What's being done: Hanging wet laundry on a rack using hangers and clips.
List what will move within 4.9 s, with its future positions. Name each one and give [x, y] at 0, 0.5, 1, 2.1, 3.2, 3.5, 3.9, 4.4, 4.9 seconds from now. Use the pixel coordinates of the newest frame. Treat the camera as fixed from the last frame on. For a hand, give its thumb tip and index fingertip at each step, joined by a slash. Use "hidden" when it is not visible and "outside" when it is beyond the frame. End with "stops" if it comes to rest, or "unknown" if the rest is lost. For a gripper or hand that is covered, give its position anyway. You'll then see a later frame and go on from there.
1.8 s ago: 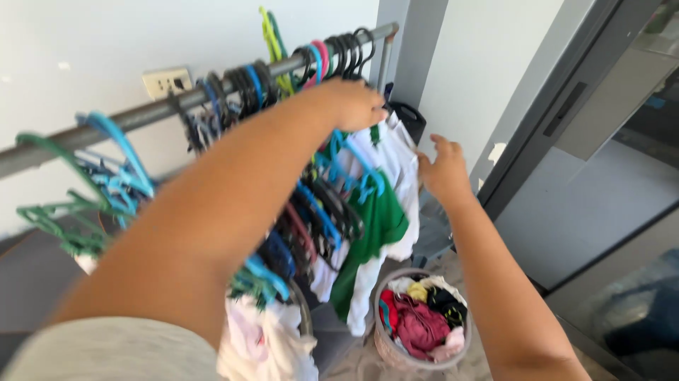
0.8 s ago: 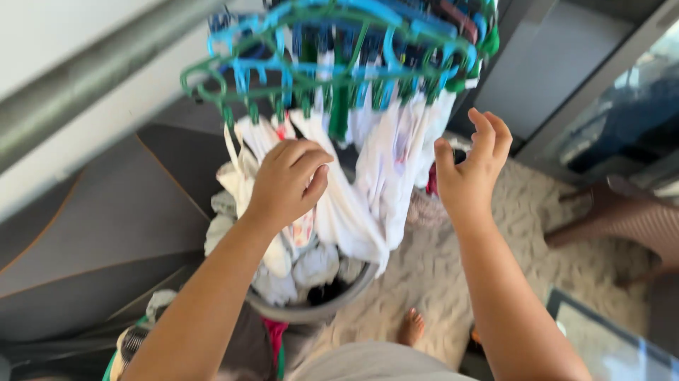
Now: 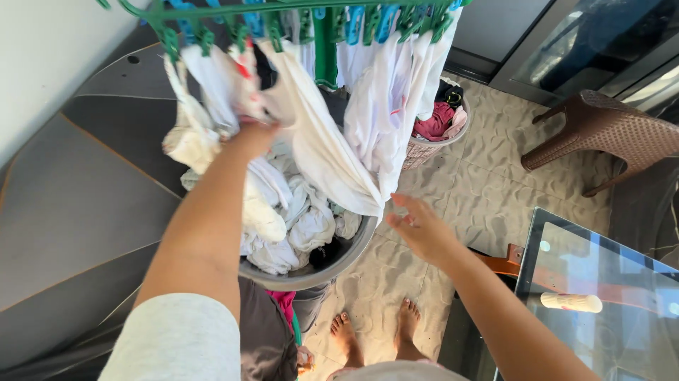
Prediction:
white and pale blue cloth: hidden hidden hidden [349, 193] [504, 227] [511, 290] [490, 299] [525, 290] [543, 248]
small white cloth: hidden hidden hidden [361, 251] outside outside outside outside outside
left hand: [279, 126]/[260, 120] [273, 160]/[275, 158] [294, 230]/[284, 222] [317, 222]/[332, 200] [555, 132]/[550, 108] [642, 218]/[613, 169] [555, 257]/[536, 176] [615, 232]/[575, 180] [605, 175]/[584, 170]
right hand: [389, 218]/[395, 197] [356, 233]/[358, 216] [338, 238]/[335, 221] [382, 221]/[361, 237] outside outside outside outside outside

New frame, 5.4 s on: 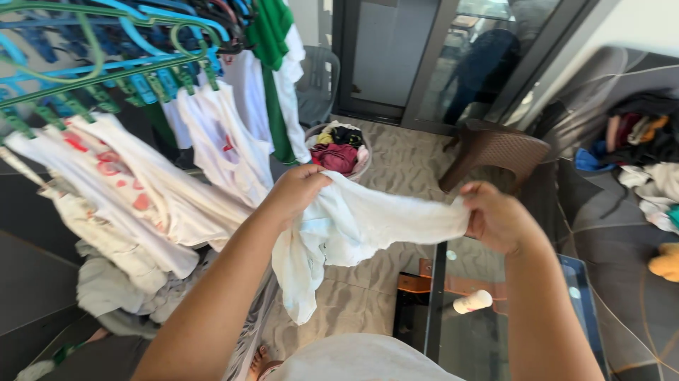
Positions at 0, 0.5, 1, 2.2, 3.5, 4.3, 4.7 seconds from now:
white and pale blue cloth: [303, 254] [293, 256] [307, 254] [300, 280] [95, 305] [96, 235] [99, 229]
small white cloth: [393, 217] [326, 258] [340, 254] [346, 259] [217, 300] hidden hidden
green clip hanger: [90, 80] [90, 80] [90, 80] [90, 80] [90, 80] [53, 85] [57, 95]
left hand: [328, 179]/[332, 180] [306, 172]/[313, 174] [309, 170]/[316, 173] [338, 213]/[329, 208] [190, 189]/[194, 180] [116, 144]/[123, 143] [118, 138]/[122, 138]
right hand: [467, 202]/[463, 191] [409, 235]/[401, 231] [360, 243]/[351, 255] [337, 173]/[343, 166] [199, 182]/[197, 174] [89, 117]/[79, 102] [89, 118]/[89, 113]

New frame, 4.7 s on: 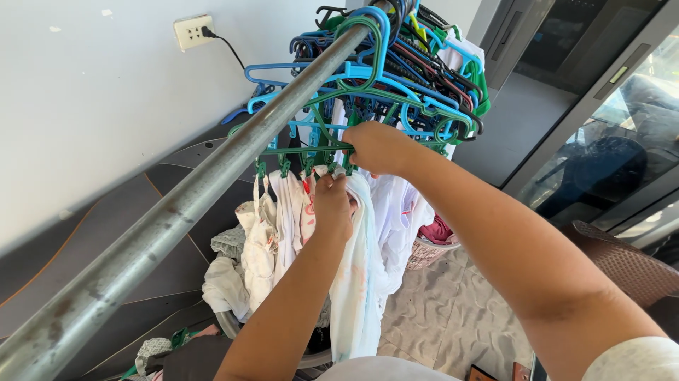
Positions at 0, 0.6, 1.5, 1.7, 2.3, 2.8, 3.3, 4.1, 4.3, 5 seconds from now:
white and pale blue cloth: [356, 267] [375, 275] [396, 224] [397, 199] [361, 203] [350, 191] stops
white washcloth: hidden hidden hidden hidden hidden hidden hidden [320, 289] [307, 288] [285, 287]
left hand: [342, 175]/[342, 175] [348, 182]/[351, 175] [337, 261]/[339, 247] [331, 220]/[323, 212] [312, 242]/[314, 233] [316, 252]/[314, 246] [318, 255]/[316, 249] [314, 315]/[310, 300] [296, 295]/[293, 290] [270, 279]/[266, 279]
right hand: [353, 161]/[351, 157] [363, 173]/[356, 158] [393, 250]/[407, 223] [400, 241]/[419, 218] [367, 271]/[369, 264] [336, 252]/[341, 234] [343, 265]/[341, 264] [327, 328]/[317, 317] [329, 315]/[323, 309] [341, 310]/[342, 309]

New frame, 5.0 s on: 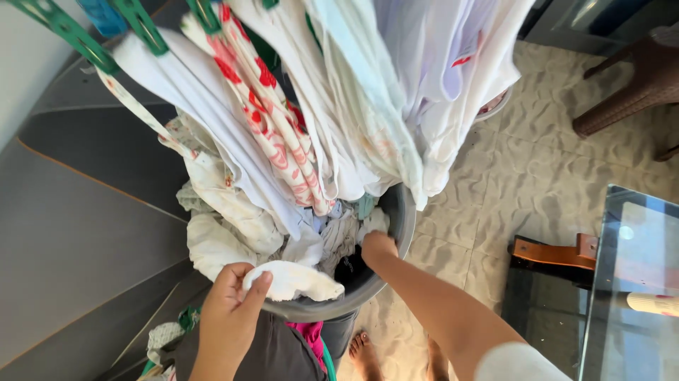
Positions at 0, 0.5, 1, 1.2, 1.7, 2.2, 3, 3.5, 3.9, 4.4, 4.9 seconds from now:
white washcloth: [294, 280] [269, 294] [234, 301] [237, 304] [341, 269] [380, 285] [436, 171] [447, 203] [435, 192] [386, 128] [386, 128]
left hand: [265, 277]/[259, 275] [268, 281]/[262, 270] [166, 301]/[164, 270] [91, 314]/[80, 291] [244, 287]/[254, 272] [379, 139]/[377, 127] [413, 27]/[402, 22] [422, 8]/outside [400, 34]/[400, 16] [352, 133]/[309, 94] [315, 225]/[311, 211]
right hand: [368, 246]/[369, 244] [343, 291]/[338, 274] [290, 337]/[301, 329] [331, 290]/[331, 280] [449, 225]/[440, 214] outside outside outside outside [418, 210]/[381, 180] [358, 272]/[344, 250]

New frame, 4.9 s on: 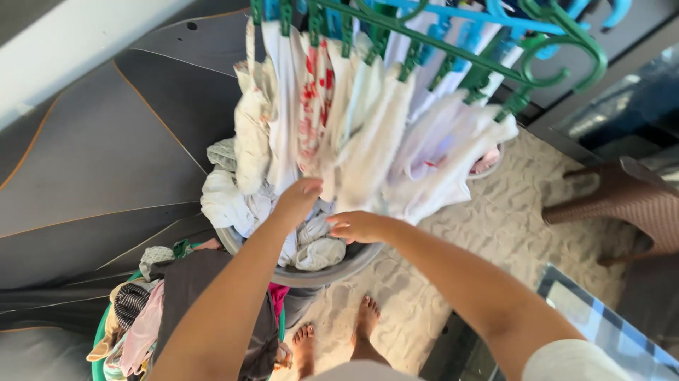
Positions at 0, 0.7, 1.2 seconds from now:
left hand: [318, 187]/[318, 180] [272, 228]/[277, 224] [258, 256]/[264, 253]
right hand: [335, 232]/[329, 218] [350, 219]/[353, 219] [344, 232]/[341, 226]

